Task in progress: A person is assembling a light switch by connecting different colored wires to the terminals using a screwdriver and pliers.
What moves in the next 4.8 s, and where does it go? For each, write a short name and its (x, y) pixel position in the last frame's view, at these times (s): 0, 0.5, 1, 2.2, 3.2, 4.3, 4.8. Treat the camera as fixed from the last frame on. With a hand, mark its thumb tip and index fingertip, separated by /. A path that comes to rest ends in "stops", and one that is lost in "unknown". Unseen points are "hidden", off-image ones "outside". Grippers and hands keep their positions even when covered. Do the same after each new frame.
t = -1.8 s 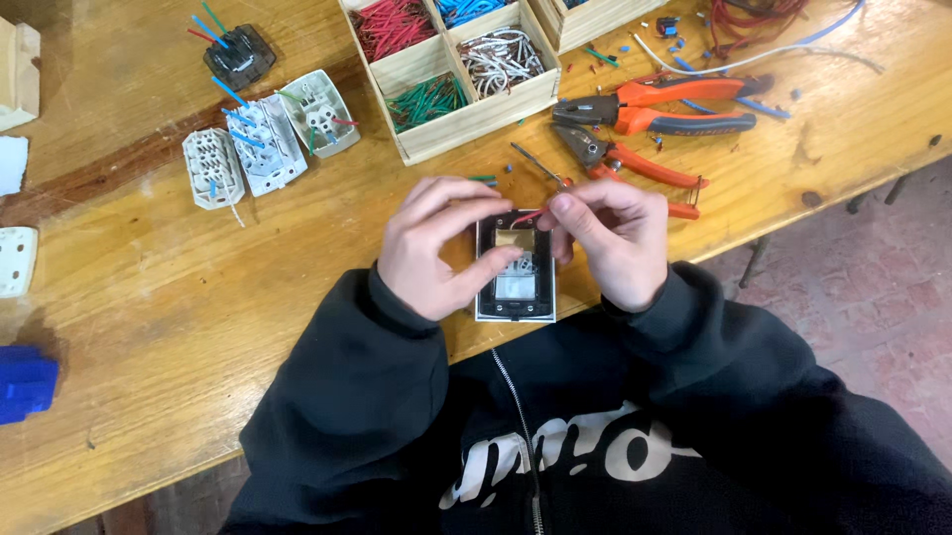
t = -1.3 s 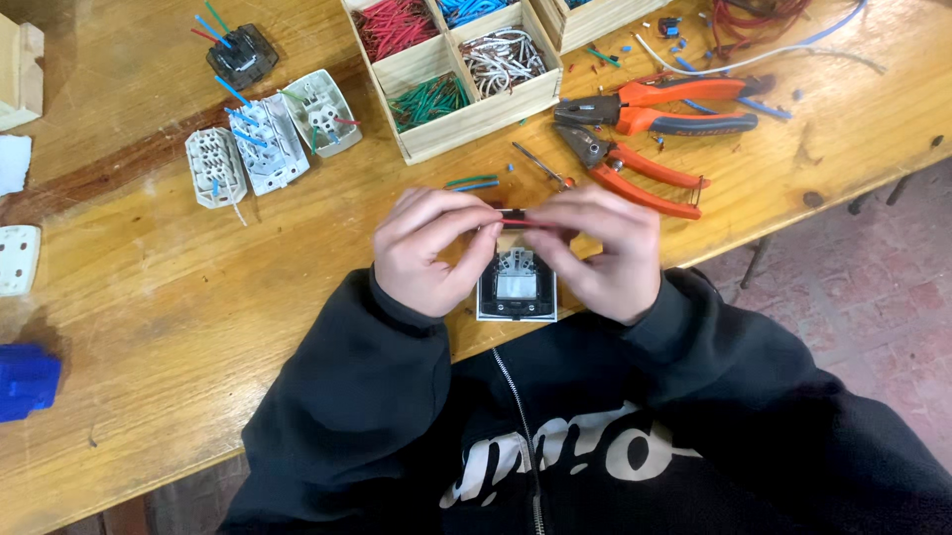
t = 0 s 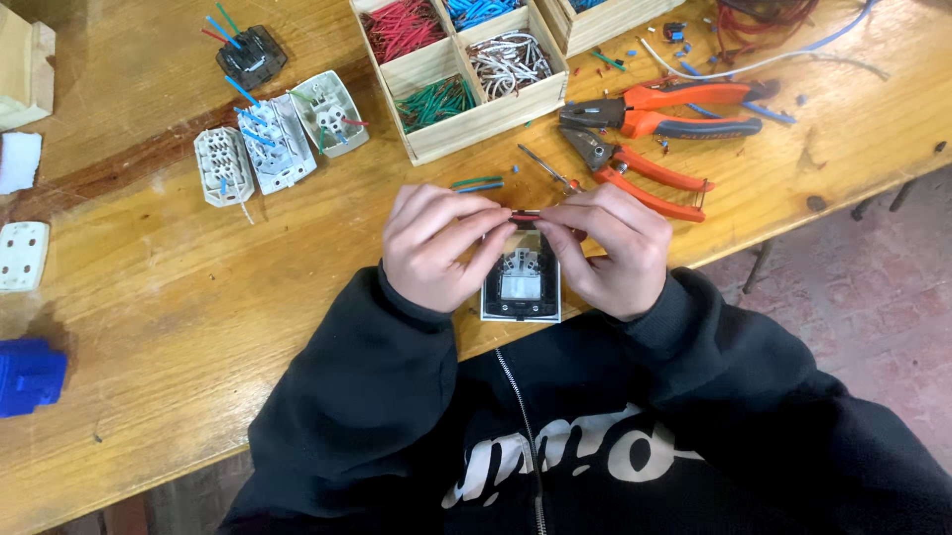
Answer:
white and black switch plate: (521, 269) (521, 269) (521, 269) (521, 269) (446, 168) (472, 191) (474, 181)
short red wire: (525, 217) (522, 217) (470, 188) (472, 196) stops
left hand: (510, 217)/(512, 215) (504, 214)/(504, 215) (444, 192)/(440, 195) (452, 209)/(446, 213) (456, 209)/(439, 128) (416, 171)/(465, 157) (415, 154)/(466, 161)
right hand: (546, 215)/(543, 215) (538, 215)/(539, 212) (501, 178)/(497, 182) (512, 272)/(512, 241) (484, 219)/(484, 196) (508, 242)/(521, 203) (511, 223)/(519, 178)

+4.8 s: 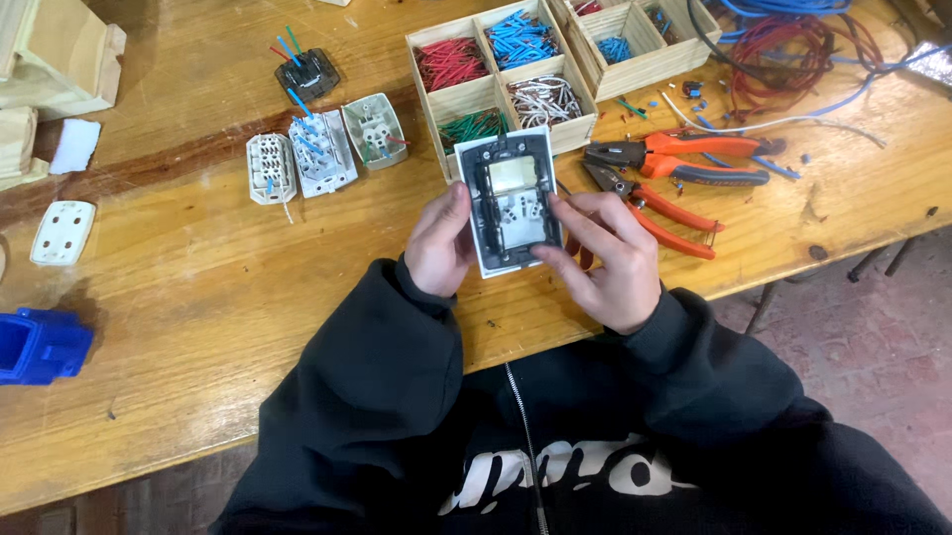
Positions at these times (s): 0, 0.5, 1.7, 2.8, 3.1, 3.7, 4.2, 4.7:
white and black switch plate: (510, 201) (569, 194) (526, 191) (528, 213) (527, 213) (494, 290) (500, 278) (505, 278)
left hand: (464, 170)/(507, 181) (514, 224)/(515, 179) (501, 203)/(512, 186) (524, 244)/(516, 196) (519, 243)/(510, 182) (465, 209)/(448, 223) (466, 211)/(448, 225) (462, 226)/(428, 258)
right hand: (542, 240)/(554, 201) (570, 231)/(550, 229) (555, 242)/(588, 198) (554, 237)/(559, 219) (554, 232)/(556, 221) (512, 285)/(514, 275) (515, 273)/(516, 261) (578, 243)/(578, 233)

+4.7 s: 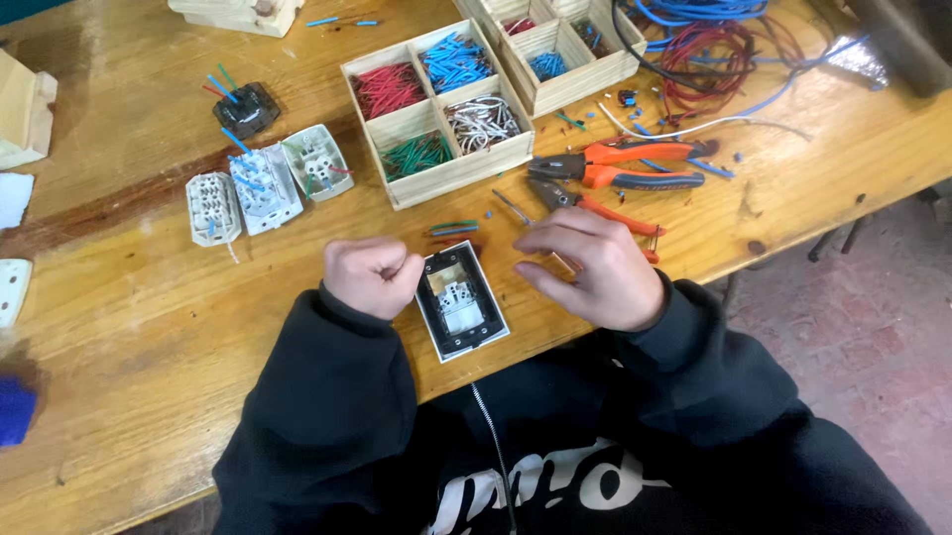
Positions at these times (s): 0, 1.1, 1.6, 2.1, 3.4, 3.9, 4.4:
left hand: (409, 252)/(376, 288) (372, 134)/(355, 147) (323, 78)/(324, 79) (350, 104)/(345, 102) (377, 134)/(360, 110) (378, 132)/(360, 110) (354, 98)/(336, 90)
right hand: (519, 262)/(517, 252) (425, 86)/(423, 82) (428, 94)/(416, 96) (408, 72)/(400, 70) (413, 95)/(412, 98) (398, 69)/(398, 65) (392, 74)/(387, 67)

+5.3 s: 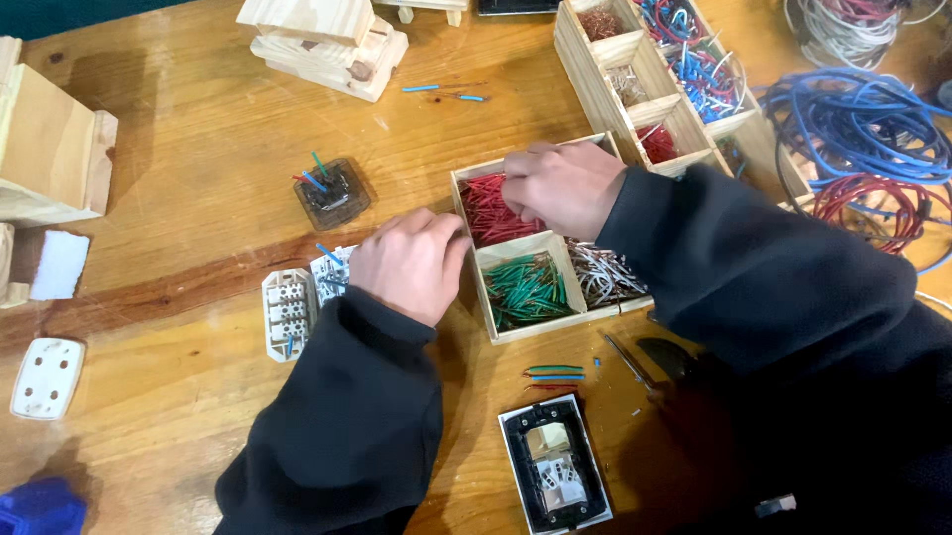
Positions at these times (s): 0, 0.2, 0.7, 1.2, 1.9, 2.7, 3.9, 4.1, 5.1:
short red wire: hidden hidden hidden (481, 209) (556, 285) (835, 379) (827, 426) (845, 442) (846, 487)
orange and gray combination pliers: hidden hidden hidden (675, 321) (708, 320) (733, 320) (845, 385) (811, 417) (815, 437)
left hand: (460, 243)/(458, 229) (463, 243)/(458, 227) (464, 242)/(456, 227) (480, 213)/(484, 213) (585, 297)/(585, 289) (836, 408)/(836, 371) (827, 433)/(816, 421) (841, 449)/(841, 443) (844, 485)/(823, 513)
right hand: (518, 214)/(532, 207) (513, 205)/(523, 197) (516, 196)/(520, 197) (502, 221)/(487, 223) (586, 320)/(580, 322) (728, 360)/(756, 329) (785, 425)/(769, 435) (784, 452)/(789, 460) (840, 439)/(864, 473)

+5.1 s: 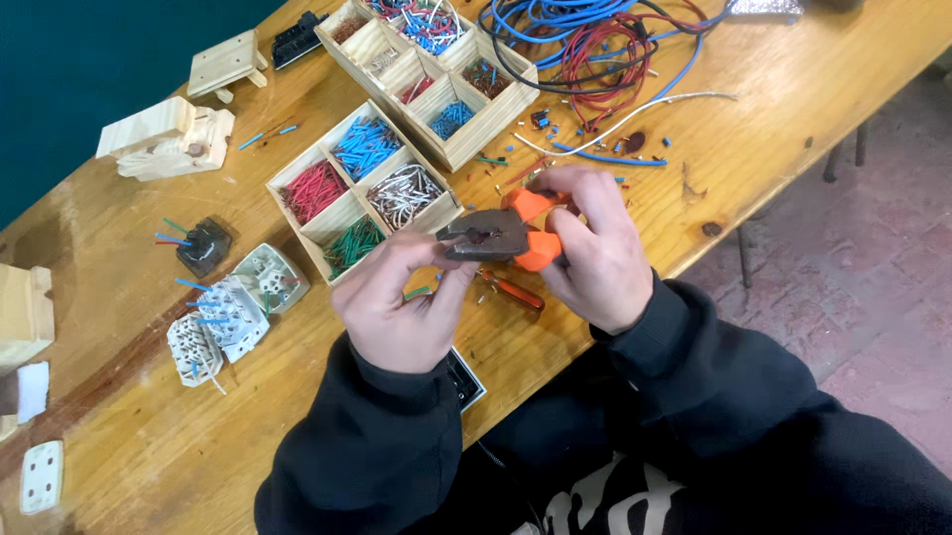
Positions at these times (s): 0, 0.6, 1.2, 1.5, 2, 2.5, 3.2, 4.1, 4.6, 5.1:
short red wire: (467, 241) (474, 243) (495, 240) (487, 241) (483, 256) (479, 271) (475, 222) (474, 220) (498, 228) (511, 238)
orange and gray combination pliers: (530, 235) (529, 230) (544, 226) (548, 227) (556, 236) (552, 227) (569, 195) (568, 209) (564, 211) (554, 225)
left hand: (473, 241)/(456, 266) (477, 240)/(460, 264) (489, 240)/(489, 243) (485, 239)/(494, 244) (496, 251)/(506, 253) (498, 260)/(511, 252) (474, 229)/(478, 223) (474, 234)/(471, 220) (493, 241)/(493, 232) (502, 245)/(502, 234)
right hand: (518, 222)/(558, 240) (519, 215)/(558, 237) (528, 208)/(533, 186) (537, 218)/(539, 206) (538, 211)/(544, 203) (536, 191)/(533, 189) (582, 177)/(561, 145) (565, 205)/(532, 154) (570, 215)/(527, 157) (572, 224)/(530, 185)

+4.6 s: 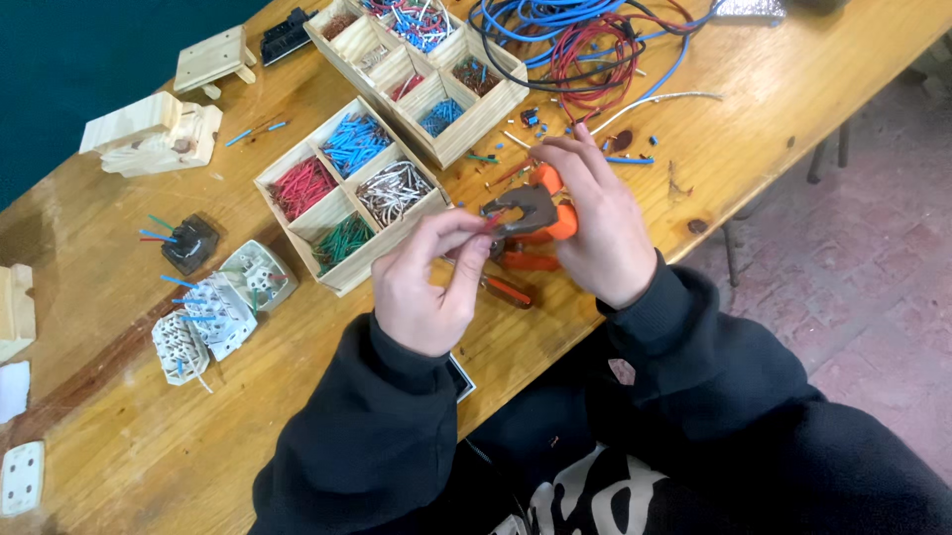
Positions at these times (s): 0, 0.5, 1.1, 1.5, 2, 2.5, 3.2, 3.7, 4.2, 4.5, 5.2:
short red wire: (489, 223) (502, 233) (502, 237) (502, 237) (505, 243) (498, 234) (489, 223) (487, 223) (433, 219) (405, 221) (398, 214)
orange and gray combination pliers: (555, 208) (545, 222) (546, 222) (545, 224) (551, 233) (549, 247) (596, 187) (578, 185) (576, 178) (574, 162) (565, 162)
left hand: (484, 236)/(484, 227) (493, 241)/(493, 229) (494, 240)/(501, 230) (492, 243)/(495, 235) (501, 248)/(500, 243) (504, 250)/(506, 246) (484, 228)/(492, 231) (487, 229)/(492, 228) (433, 221)/(438, 221) (402, 222)/(406, 219) (393, 221)/(410, 225)
right hand: (560, 212)/(518, 153) (562, 221)/(521, 181) (557, 208)/(532, 194) (553, 208)/(530, 199) (532, 222)/(538, 212) (517, 249)/(537, 234) (567, 234)/(518, 195) (541, 207)/(517, 195) (578, 211)/(590, 163) (571, 194)/(585, 134) (527, 236)/(524, 197)

